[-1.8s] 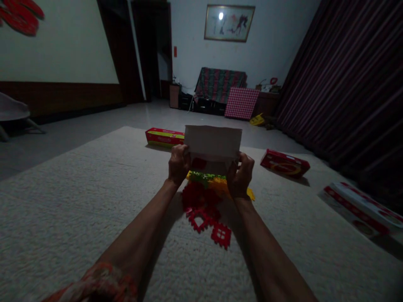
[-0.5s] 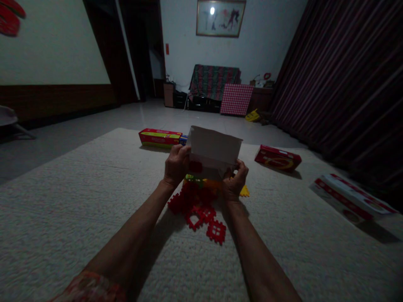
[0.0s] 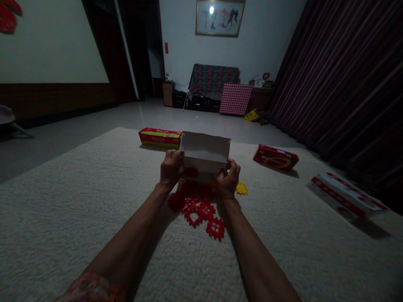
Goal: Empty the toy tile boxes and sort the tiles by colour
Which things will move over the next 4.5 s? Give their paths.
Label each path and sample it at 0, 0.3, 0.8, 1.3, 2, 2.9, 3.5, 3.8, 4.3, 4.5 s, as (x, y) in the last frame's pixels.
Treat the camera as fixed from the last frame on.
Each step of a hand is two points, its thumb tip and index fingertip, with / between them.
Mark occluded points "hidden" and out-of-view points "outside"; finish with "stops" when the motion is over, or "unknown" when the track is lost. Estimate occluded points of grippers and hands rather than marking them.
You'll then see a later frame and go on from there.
red cardboard box: (205, 158) (203, 162) (205, 160) (205, 159) (210, 159) (199, 223) (203, 197) (204, 189) stops
single red tile: (191, 172) (192, 178) (190, 178) (194, 184) hidden hidden hidden hidden hidden hidden
left hand: (179, 159)/(184, 153) (180, 163)/(184, 155) (180, 163)/(185, 155) (180, 163)/(185, 154) (181, 158)/(185, 151) (165, 206)/(172, 195) (177, 186)/(181, 179) (178, 181)/(181, 167) (167, 170)/(170, 173) (169, 175)/(172, 169)
right hand: (225, 170)/(227, 158) (225, 170)/(225, 156) (195, 185)/(189, 182) (198, 183)/(195, 184) (231, 169)/(235, 158) (231, 227)/(230, 219) (230, 202)/(228, 195) (227, 193)/(226, 180) (236, 182)/(239, 177) (241, 180)/(240, 174)

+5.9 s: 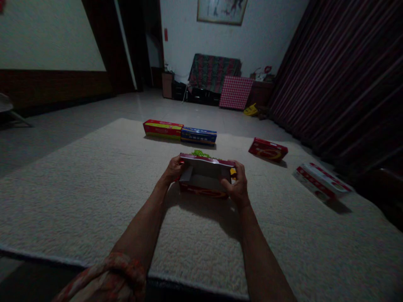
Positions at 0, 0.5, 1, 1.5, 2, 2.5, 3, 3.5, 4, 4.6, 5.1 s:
red cardboard box: (205, 176) (205, 181) (205, 181) (205, 179) (203, 178) (204, 178) (205, 178) (201, 176) (232, 149) (233, 142) (234, 140)
left hand: (192, 163)/(191, 160) (191, 166)/(190, 163) (186, 167)/(191, 159) (188, 172)/(187, 169) (187, 172)/(189, 169) (188, 168)/(190, 167) (188, 170)/(194, 170) (190, 170)/(197, 169) (186, 146)/(190, 145) (180, 147)/(183, 147) (178, 150)/(179, 150)
right hand: (221, 176)/(229, 162) (224, 172)/(229, 170) (225, 176)/(228, 173) (224, 178)/(224, 177) (222, 181)/(220, 180) (226, 176)/(223, 175) (221, 179)/(220, 177) (212, 187)/(213, 180) (244, 156)/(244, 148) (241, 144)/(238, 138) (213, 180)/(208, 164)

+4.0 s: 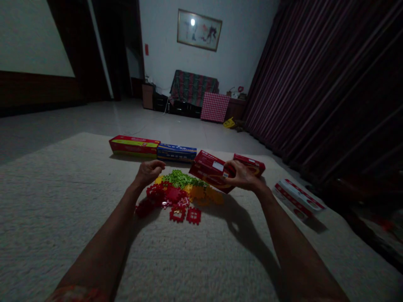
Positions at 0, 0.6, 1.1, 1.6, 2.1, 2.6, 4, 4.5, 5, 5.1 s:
red cardboard box: (212, 170) (214, 159) stops
blue cardboard box: (176, 153) (176, 153) (176, 153) (176, 153) (176, 153) (176, 153) (192, 164) (210, 178) (202, 195) (200, 196)
pile of red, yellow and green tiles: (179, 194) (179, 194) (179, 194) (170, 192) (157, 188) (158, 192) (165, 196) (154, 193) (136, 198) (135, 198)
left hand: (160, 169)/(165, 168) (154, 170)/(158, 168) (152, 173)/(154, 171) unknown
right hand: (225, 178)/(224, 169) (221, 161)/(218, 154) (192, 211)/(185, 191) (191, 214)/(189, 188) (166, 210)/(163, 183) (168, 179)/(168, 170) (201, 171)/(203, 158) (218, 186)/(221, 173) (212, 202)/(212, 184) (211, 205)/(210, 187)

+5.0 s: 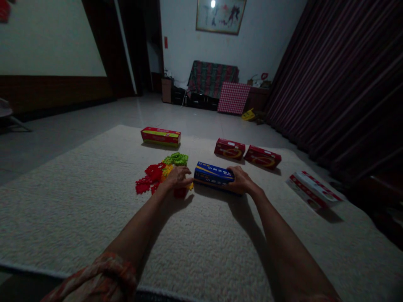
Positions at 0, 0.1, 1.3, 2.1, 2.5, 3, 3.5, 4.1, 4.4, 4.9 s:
blue cardboard box: (217, 178) (215, 178) (219, 180) (222, 179) (221, 177) (219, 178) (222, 177) (221, 177) (221, 178) (218, 163)
pile of blue tiles: hidden hidden hidden (222, 182) (222, 182) (222, 182) (222, 182) (222, 182) (222, 183) (217, 170)
left hand: (192, 179)/(192, 176) (194, 171)/(195, 168) (201, 178)/(207, 169) (199, 164)/(201, 159) (197, 163)/(196, 160) (203, 172)/(205, 167) (202, 171)/(208, 168) (194, 167)/(198, 166) (196, 169)/(200, 165) (191, 158)/(196, 153)
right hand: (225, 184)/(226, 170) (224, 186)/(224, 172) (234, 186)/(230, 176) (244, 167)/(248, 162) (245, 169)/(242, 172) (240, 176)/(236, 170) (253, 179)/(246, 176) (247, 181)/(248, 175) (247, 182)/(243, 173) (243, 168)/(239, 160)

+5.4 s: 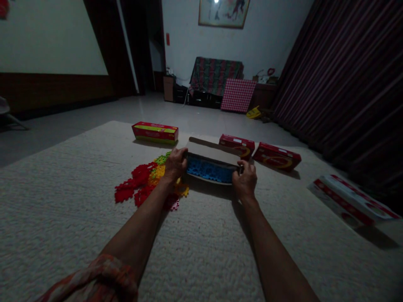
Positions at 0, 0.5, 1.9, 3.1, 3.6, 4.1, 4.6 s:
blue cardboard box: (213, 163) (211, 167) (217, 163) (209, 168) (208, 168) (203, 163) (216, 166)
pile of blue tiles: (210, 171) (210, 173) (200, 206) stops
single blue tile: hidden hidden (227, 173) (218, 175) (219, 173) (210, 190) hidden
left hand: (183, 158)/(187, 150) (181, 160)/(186, 154) (184, 155)/(187, 147) (179, 163)/(182, 158) (177, 163)/(180, 158) (172, 161)/(174, 153) (180, 162)/(183, 154)
right hand: (238, 172)/(237, 162) (239, 172)/(238, 165) (251, 167)/(250, 162) (213, 185)/(224, 177) (218, 178)/(224, 176) (219, 196)/(218, 189) (257, 173)/(264, 166)

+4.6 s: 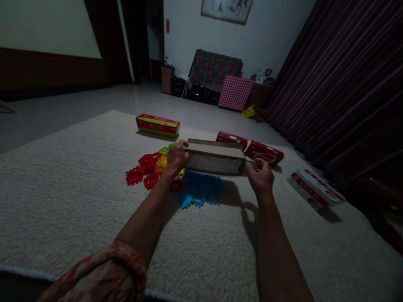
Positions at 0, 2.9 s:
blue cardboard box: (215, 158) (202, 166)
left hand: (184, 153)/(187, 146) (177, 146)/(176, 145)
right hand: (247, 164)/(253, 159) (231, 169)/(228, 167)

